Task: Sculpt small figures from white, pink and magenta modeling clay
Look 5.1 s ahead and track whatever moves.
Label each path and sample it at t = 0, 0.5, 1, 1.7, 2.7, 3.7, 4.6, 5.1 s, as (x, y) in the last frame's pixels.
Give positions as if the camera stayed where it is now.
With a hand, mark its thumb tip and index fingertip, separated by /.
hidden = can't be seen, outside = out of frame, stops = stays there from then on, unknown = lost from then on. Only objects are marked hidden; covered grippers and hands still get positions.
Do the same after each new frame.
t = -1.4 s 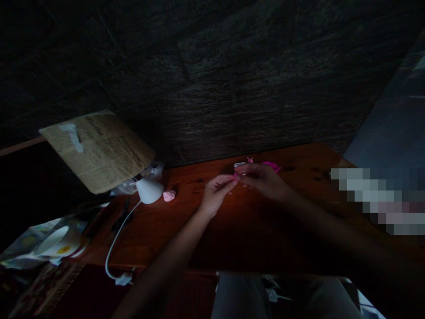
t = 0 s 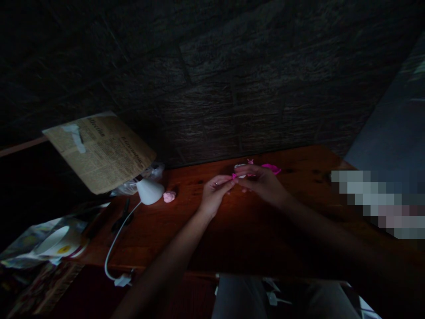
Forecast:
small magenta clay roll: (234, 176) (233, 178) (235, 179) (240, 183) hidden hidden (247, 194) (247, 194)
magenta clay lump: hidden hidden hidden hidden (231, 188) (237, 193) (218, 180) (225, 193)
left hand: (237, 182)/(233, 179) (235, 181)/(231, 179) (236, 182)/(233, 181) (236, 188)/(234, 183) (239, 196)/(233, 185) (238, 191)/(235, 187) (219, 174)/(216, 173) (230, 187)/(229, 188)
right hand: (234, 180)/(232, 172) (235, 178)/(236, 177) (236, 178)/(235, 178) (238, 188)/(236, 187) (234, 190)/(232, 192) (237, 190)/(235, 193) (239, 177)/(238, 179) (237, 182)/(234, 177)

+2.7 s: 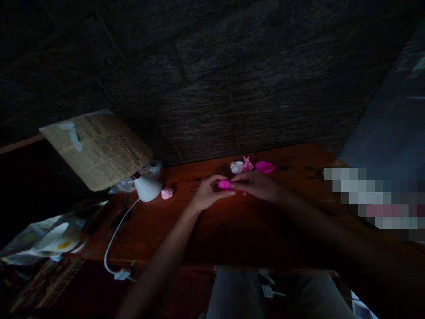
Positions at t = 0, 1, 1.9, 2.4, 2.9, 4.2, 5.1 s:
magenta clay lump: (224, 184) (230, 189) (212, 176) (219, 189) (220, 183) hidden (219, 190)
small magenta clay piece: hidden hidden (235, 173) (233, 175) (233, 178) (232, 182) (230, 179)
left hand: (234, 193)/(229, 182) (233, 188)/(231, 184) (215, 171)/(212, 170) (226, 185)/(225, 185) (223, 178)/(220, 175) (228, 183)/(226, 176) (230, 182)/(230, 176)
right hand: (229, 187)/(227, 189) (232, 187)/(230, 189) (234, 174)/(233, 176) (232, 179)/(229, 174) (230, 177)/(229, 179) (229, 179)/(230, 185) (228, 178)/(226, 183)

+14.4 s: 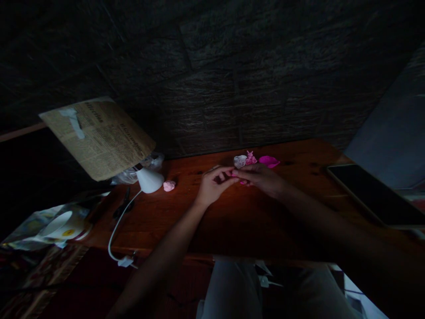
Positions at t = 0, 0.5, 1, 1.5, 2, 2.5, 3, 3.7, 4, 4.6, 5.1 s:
small magenta clay piece: (234, 174) (235, 175) (236, 172) (235, 174) (235, 173) (234, 171) (232, 168) (236, 171) (231, 172) (232, 172) (226, 169)
left hand: (239, 180)/(236, 173) (237, 180)/(238, 176) (237, 179)/(239, 167) (237, 179)/(237, 176) (239, 182)/(238, 171) (236, 176)/(234, 170) (234, 174)/(236, 169) (235, 175)/(238, 170) (231, 170)/(232, 173) (232, 170)/(234, 175) (229, 167)/(226, 175)

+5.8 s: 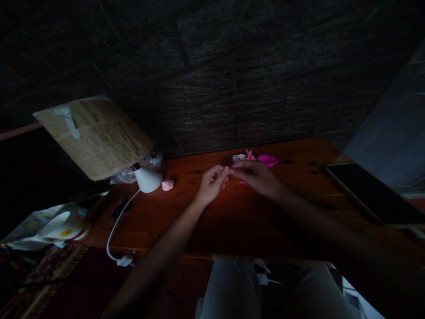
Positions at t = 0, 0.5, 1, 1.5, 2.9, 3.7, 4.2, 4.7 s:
left hand: (230, 168)/(227, 178) (232, 170)/(232, 176) (229, 168)/(223, 178) (230, 168)/(227, 179) (231, 170)/(230, 171) (230, 170)/(231, 170) stops

